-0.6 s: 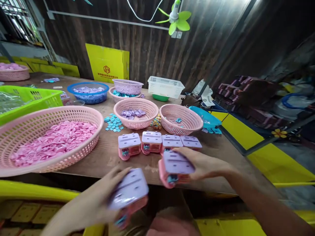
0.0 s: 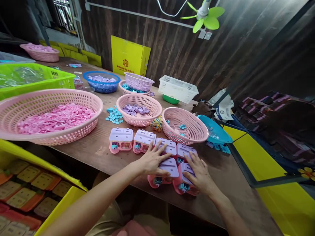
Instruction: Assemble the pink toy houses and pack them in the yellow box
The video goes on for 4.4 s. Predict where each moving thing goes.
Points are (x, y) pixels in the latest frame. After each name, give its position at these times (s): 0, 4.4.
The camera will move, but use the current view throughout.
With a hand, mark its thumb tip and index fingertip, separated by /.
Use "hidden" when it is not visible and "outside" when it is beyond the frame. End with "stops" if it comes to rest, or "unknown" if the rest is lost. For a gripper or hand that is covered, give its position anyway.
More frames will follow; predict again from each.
right hand: (186, 171)/(184, 156) (130, 165)/(126, 139)

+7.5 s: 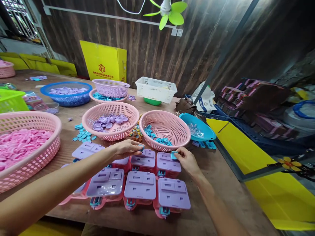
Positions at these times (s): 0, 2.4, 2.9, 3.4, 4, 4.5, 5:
small blue plastic door piece: (142, 149) (150, 151) stops
small blue plastic door piece: hidden hidden (181, 129) (138, 142) (126, 148) (125, 149) hidden
small blue plastic door piece: hidden hidden hidden (125, 128) (88, 147) (88, 144) hidden
right hand: (174, 153)/(176, 155) (167, 138)/(168, 137) (177, 131)/(174, 126) (135, 142)/(135, 140) (126, 145)/(125, 147) (126, 146)/(124, 151) (84, 136)/(92, 136)

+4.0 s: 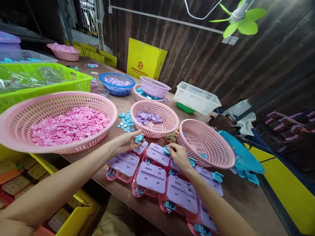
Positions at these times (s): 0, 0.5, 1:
left hand: (142, 132)/(143, 135) (142, 131)/(144, 133) (150, 130)/(151, 127)
right hand: (167, 147)/(165, 149) (167, 148)/(163, 152) (145, 130)/(147, 131)

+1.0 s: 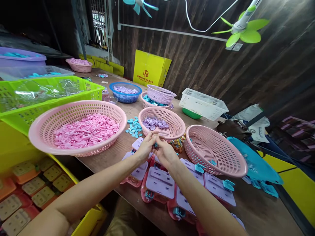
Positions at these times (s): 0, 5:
left hand: (158, 135)/(159, 132) (222, 160)/(226, 160)
right hand: (154, 135)/(155, 136) (246, 217)/(244, 226)

